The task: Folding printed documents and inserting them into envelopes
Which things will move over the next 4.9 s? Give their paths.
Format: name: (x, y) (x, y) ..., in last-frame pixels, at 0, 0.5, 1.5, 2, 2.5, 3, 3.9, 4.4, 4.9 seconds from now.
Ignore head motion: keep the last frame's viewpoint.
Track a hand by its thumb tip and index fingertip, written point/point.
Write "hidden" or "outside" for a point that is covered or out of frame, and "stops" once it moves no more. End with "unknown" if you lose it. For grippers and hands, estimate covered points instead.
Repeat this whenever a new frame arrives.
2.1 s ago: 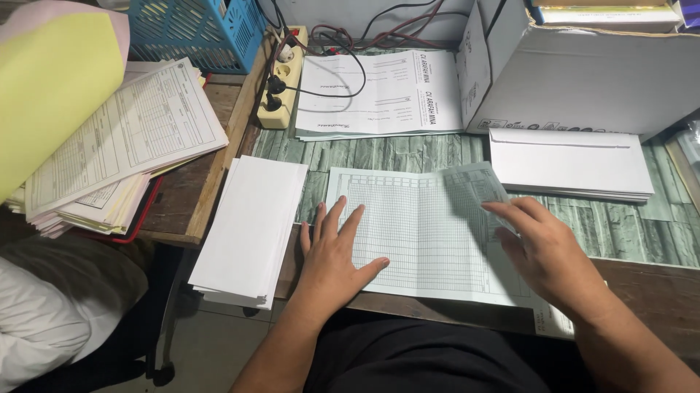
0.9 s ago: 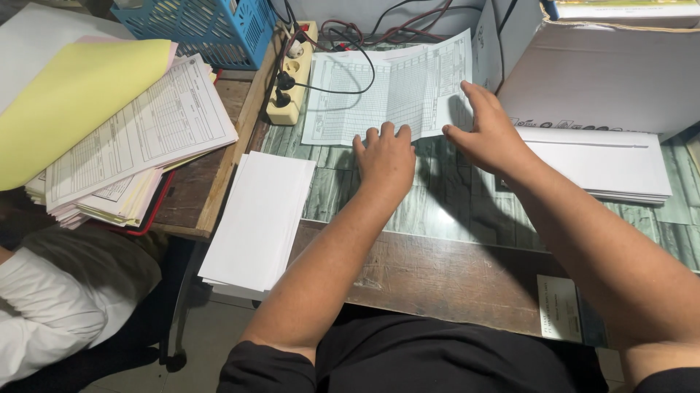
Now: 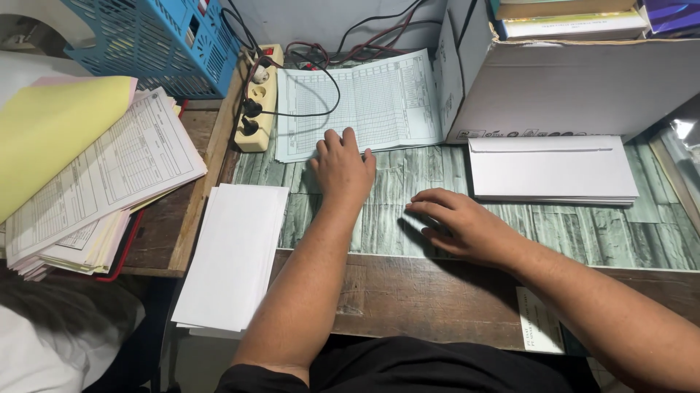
white envelope: (230, 255) (230, 255) (227, 233) (373, 214) (427, 181) (417, 180) (425, 190) (400, 177) (407, 223)
pale green printed form: hidden hidden hidden hidden hidden hidden hidden (455, 184) (445, 208)
left hand: (368, 154)/(350, 135) (376, 161)/(356, 150) (263, 253)/(184, 221) (386, 283)/(344, 189) (430, 198)/(431, 202) (449, 220)/(365, 146) (447, 223)/(371, 145) (438, 212)/(353, 145) (405, 200)/(366, 154)
right hand: (425, 229)/(409, 209) (426, 229)/(415, 219) (430, 245)/(425, 231) (428, 251)/(412, 192) (470, 190)/(469, 158) (456, 197)/(464, 178) (449, 196)/(441, 185) (480, 180)/(485, 188) (466, 184)/(461, 198)

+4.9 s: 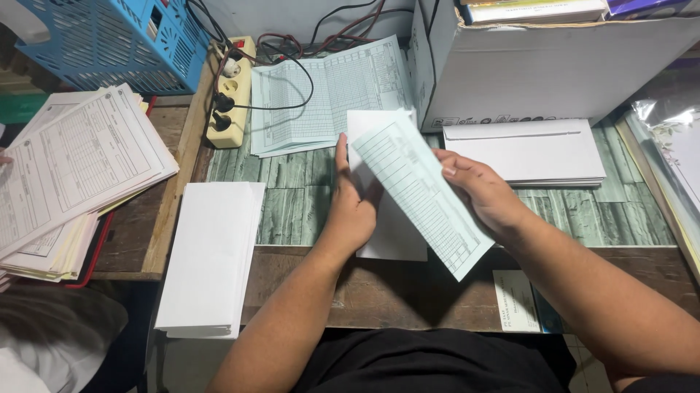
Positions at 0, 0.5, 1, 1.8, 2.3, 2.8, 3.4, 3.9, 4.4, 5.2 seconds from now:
white envelope: (385, 213) (375, 232) (469, 116) (518, 163) (544, 158) (529, 158) stops
pale green printed form: (422, 196) (395, 197) (379, 190) (394, 213) (396, 215) (398, 215) (406, 205) (412, 185) (427, 156) (428, 150)
left hand: (382, 190)/(342, 145) (343, 180)/(362, 168) (356, 173)/(351, 191) (380, 173)/(389, 181) (379, 188)/(386, 203) (391, 179)/(369, 212) (393, 184)/(390, 178) (411, 187)/(396, 169) (398, 189)/(361, 157) (395, 176)/(393, 174)
right hand: (442, 171)/(438, 186) (425, 184)/(424, 165) (499, 140)/(502, 124) (494, 159)/(496, 144) (454, 198)/(456, 165) (541, 204)/(525, 144) (444, 203)/(438, 173) (433, 188)/(435, 173) (447, 174)/(450, 168) (461, 176)/(465, 161)

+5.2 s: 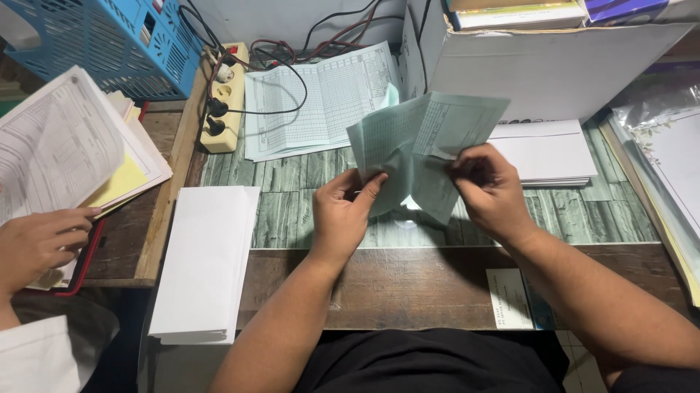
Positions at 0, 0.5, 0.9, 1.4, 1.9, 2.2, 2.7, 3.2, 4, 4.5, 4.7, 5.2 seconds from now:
pale green printed form: (421, 151) (437, 173) (418, 263) (411, 260) stops
left hand: (389, 177)/(387, 174) (320, 206)/(327, 193) (312, 279)/(330, 272) (415, 283)/(415, 238) (420, 297)/(416, 241) (419, 296)/(406, 234) (391, 266)/(344, 212) (420, 292)/(399, 232) (422, 316)/(407, 238) (373, 297)/(367, 243) (381, 299)/(403, 266) (374, 334)/(359, 262)
right hand: (453, 176)/(456, 161) (569, 139)/(583, 109) (521, 274)/(494, 268) (448, 263)/(434, 228) (421, 280)/(409, 229) (417, 289)/(414, 228) (449, 259)/(469, 213) (423, 278)/(433, 226) (422, 300)/(423, 237) (480, 299)/(471, 231) (459, 313)/(439, 254) (472, 342)/(472, 260)

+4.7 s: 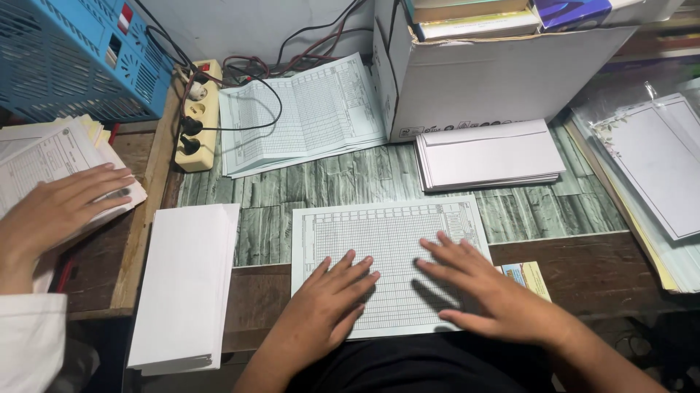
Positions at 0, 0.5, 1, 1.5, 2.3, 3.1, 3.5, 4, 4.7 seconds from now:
pale green printed form: (394, 269) (391, 269) (381, 270) (333, 227) (289, 138) (304, 152) (306, 156) (296, 118) (298, 110)
left hand: (362, 310)/(382, 275) (359, 346)/(337, 274) (322, 334)/(326, 329) (266, 270)/(279, 250) (190, 173)/(207, 160) (250, 215)/(273, 176) (257, 215)/(273, 198) (238, 170)/(247, 160) (256, 179)/(252, 150)
right hand: (439, 318)/(415, 260) (456, 345)/(448, 263) (447, 330)/(409, 287) (403, 285)/(377, 245) (382, 120)/(368, 117) (369, 162)/(348, 159) (380, 167)/(364, 173) (350, 144)/(335, 131) (348, 150)/(328, 132)

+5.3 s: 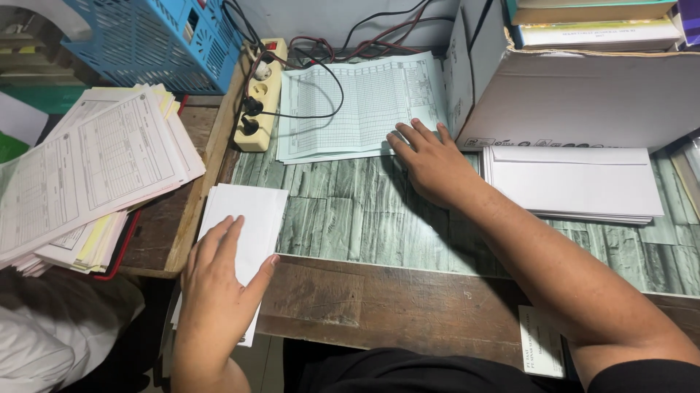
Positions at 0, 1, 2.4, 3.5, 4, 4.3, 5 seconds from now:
white envelope: (238, 235) (212, 220) (441, 226) (439, 224) (436, 220) (439, 215) (437, 213)
left hand: (273, 260)/(241, 218) (238, 250)/(174, 215) (429, 216)/(418, 181) (448, 219)/(428, 197) (445, 214)/(423, 187) (449, 207)/(424, 182) (445, 208)/(420, 173)
right hand: (416, 162)/(391, 137) (492, 253)/(462, 211) (474, 228)/(466, 191) (468, 234)/(464, 207) (468, 233)/(473, 210) (472, 228)/(472, 212) (479, 216)/(466, 201)

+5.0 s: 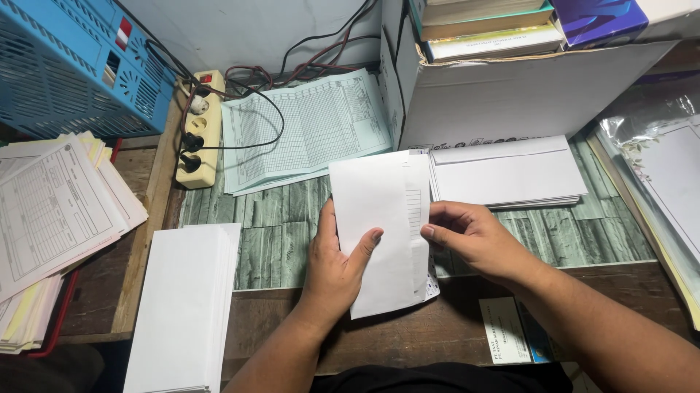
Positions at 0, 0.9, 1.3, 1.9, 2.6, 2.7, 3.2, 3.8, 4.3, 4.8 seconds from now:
white envelope: (377, 235) (382, 299) (417, 196) (509, 161) (498, 178) (499, 176) (510, 169) stops
white printed form: (417, 224) (402, 231) (387, 245) (385, 247) (387, 250) (388, 250) (393, 250) (396, 241) (409, 229) (408, 219)
left hand: (383, 230)/(357, 197) (384, 251)/(387, 236) (375, 227)/(384, 246) (369, 236)/(383, 231) (376, 238)/(388, 236) (378, 241)/(388, 236) (383, 242)/(391, 237) (387, 243)/(389, 228) (390, 246)/(359, 209) (374, 240)/(335, 200)
right hand: (421, 230)/(408, 217) (428, 229)/(424, 223) (442, 216)/(439, 202) (500, 213)/(569, 109) (487, 225)/(477, 168) (493, 214)/(473, 179) (492, 207)/(476, 195) (423, 266)/(401, 241) (422, 248)/(430, 240) (429, 245)/(431, 221)

